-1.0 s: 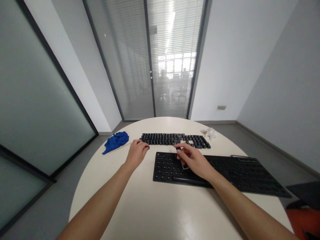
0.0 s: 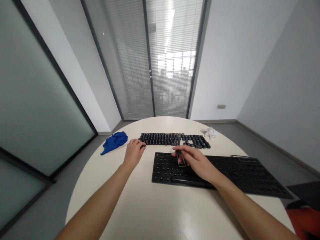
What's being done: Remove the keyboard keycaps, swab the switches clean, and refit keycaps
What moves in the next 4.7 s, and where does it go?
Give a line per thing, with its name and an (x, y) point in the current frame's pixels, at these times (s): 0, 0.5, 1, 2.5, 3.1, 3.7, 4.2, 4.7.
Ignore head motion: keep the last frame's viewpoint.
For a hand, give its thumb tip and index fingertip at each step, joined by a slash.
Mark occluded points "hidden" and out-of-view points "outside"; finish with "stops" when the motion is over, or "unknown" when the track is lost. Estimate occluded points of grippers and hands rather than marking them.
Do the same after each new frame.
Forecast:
black keyboard base: (215, 173) (215, 173) (215, 173) (204, 175) stops
wire keycap puller: (179, 154) (186, 153) (187, 162) (179, 173) (183, 177) (182, 174) (183, 174) (189, 168)
long black spacebar keycap: (187, 181) (187, 181) (187, 181) (187, 181) (187, 181) (187, 181) (187, 181) (175, 180)
left hand: (145, 147)/(146, 145) (143, 147)/(145, 145) (163, 166)/(164, 152) (160, 191)/(167, 169) (172, 193)/(177, 172) stops
right hand: (180, 151)/(172, 149) (182, 152)/(190, 159) (183, 162)/(185, 164) (174, 180)/(179, 185) (179, 185)/(175, 186) (180, 185)/(179, 182) (180, 184)/(178, 184) (182, 179)/(181, 177)

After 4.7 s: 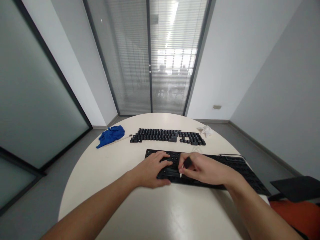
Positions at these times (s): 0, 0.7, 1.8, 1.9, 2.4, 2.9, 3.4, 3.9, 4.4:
wire keycap puller: (187, 162) (185, 159) (195, 149) (194, 150) (193, 155) (196, 157) (195, 160) (191, 163) (190, 163)
long black spacebar keycap: (173, 173) (171, 165) (153, 141) (152, 140) (156, 142) (156, 142) (152, 142) stops
left hand: (170, 185)/(174, 166) (169, 168)/(171, 164) (146, 143)/(148, 139) (146, 142)/(148, 139) (148, 143)/(150, 141) (149, 143)/(150, 140) (147, 143)/(149, 140) (146, 143)/(148, 140) (145, 142)/(147, 138)
right hand: (180, 171)/(179, 170) (178, 165)/(177, 163) (187, 152)/(189, 153) (186, 154)/(188, 155) (186, 159)/(186, 160) (185, 158)/(190, 166) (193, 178)/(199, 169) (193, 182)/(194, 172) (184, 172)/(194, 172)

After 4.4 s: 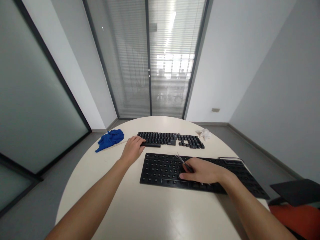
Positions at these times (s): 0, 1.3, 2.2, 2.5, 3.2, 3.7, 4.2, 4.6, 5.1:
black keyboard base: (198, 173) (179, 173) (172, 172) stops
wire keycap puller: (187, 167) (180, 159) (175, 164) (173, 155) (169, 164) (169, 169) (170, 169) (170, 165) (174, 159)
small black keycap: (195, 184) (195, 184) (195, 184) (195, 184) (195, 184) (195, 184) (195, 184) (166, 180) (166, 167)
left hand: (144, 146)/(146, 142) (162, 193)/(165, 158) (162, 161)/(164, 158) (161, 156)/(161, 160) (160, 193)/(170, 170) (160, 192)/(168, 174) (161, 192)/(168, 174) (162, 192)/(169, 174) (164, 173)/(166, 166)
right hand: (181, 176)/(192, 176) (171, 161)/(173, 165) (171, 171)/(167, 164) (176, 154)/(177, 156) (166, 166)/(169, 171) (162, 180)/(160, 178) (167, 178)/(165, 177) (167, 172)/(166, 171) (168, 164)/(167, 163)

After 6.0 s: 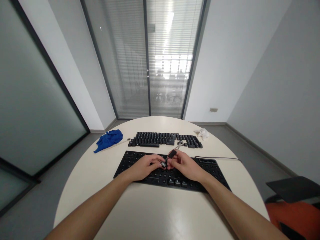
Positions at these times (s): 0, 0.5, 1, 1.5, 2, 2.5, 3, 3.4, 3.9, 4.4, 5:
wire keycap puller: (172, 154) (173, 154) (179, 148) (185, 145) (185, 146) (185, 147) (183, 147) (181, 149) (178, 154) (177, 158) (176, 168)
small black keycap: (164, 165) (164, 166) (164, 165) (164, 166) (163, 156) (166, 147) (164, 146) stops
left hand: (163, 165)/(167, 163) (163, 168)/(165, 164) (163, 169)/(166, 165) (162, 167)/(166, 166) (163, 156)/(165, 155) (166, 148)/(168, 147) (165, 148)/(165, 146) (164, 147)/(165, 146) (163, 146)/(164, 145) (163, 145)/(165, 144) (173, 158)/(175, 159)
right hand: (167, 160)/(169, 161) (166, 161)/(168, 159) (172, 152)/(174, 154) (178, 149)/(181, 151) (178, 151)/(182, 152) (178, 152)/(181, 153) (176, 152)/(179, 153) (175, 154)/(178, 155) (174, 160)/(174, 156) (173, 161)/(173, 162) (170, 179)/(169, 177)

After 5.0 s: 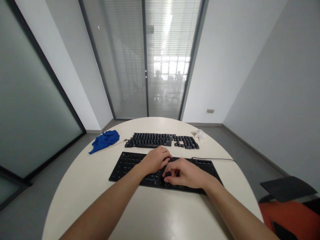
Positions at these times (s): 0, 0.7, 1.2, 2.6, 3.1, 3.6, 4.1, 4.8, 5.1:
wire keycap puller: (171, 170) (171, 169) (171, 165) (174, 154) (174, 154) (175, 153) (176, 151) (178, 152) (175, 149)
small black keycap: (167, 184) (167, 184) (168, 181) (167, 164) (167, 166) (168, 164) (167, 160) (164, 155) (163, 153)
left hand: (169, 160)/(171, 160) (162, 172)/(172, 168) (162, 174)/(173, 167) (165, 165)/(168, 164) (165, 167)/(168, 165) (167, 166)/(167, 163) (165, 161)/(168, 159) (163, 155)/(164, 152) (162, 152)/(162, 151)
right hand: (166, 181)/(165, 179) (167, 179)/(168, 176) (167, 174)/(168, 172) (169, 160)/(170, 152) (169, 159)/(171, 151) (170, 158)/(174, 153) (170, 156)/(174, 152) (172, 154)/(170, 148) (174, 152)/(174, 144)

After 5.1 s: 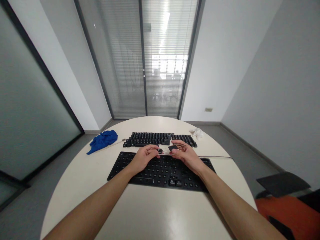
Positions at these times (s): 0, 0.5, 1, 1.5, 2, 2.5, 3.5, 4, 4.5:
wire keycap puller: (173, 148) (172, 152) (173, 157) (173, 158) (176, 158) (179, 159) (177, 159) (177, 154) (178, 154)
left hand: (159, 151)/(160, 150) (159, 151)/(158, 149) (162, 158)/(161, 155) (162, 154)/(160, 153) (159, 153)/(160, 149) (161, 151)/(162, 148) (161, 147)/(163, 146) (160, 147)/(163, 145) (163, 149)/(164, 149)
right hand: (172, 151)/(171, 143) (171, 155)/(172, 152) (165, 160)/(163, 157) (166, 159)/(164, 157) (170, 161)/(167, 158) (172, 162)/(169, 159) (172, 161)/(167, 158) (175, 151)/(169, 152) (173, 155)/(170, 153)

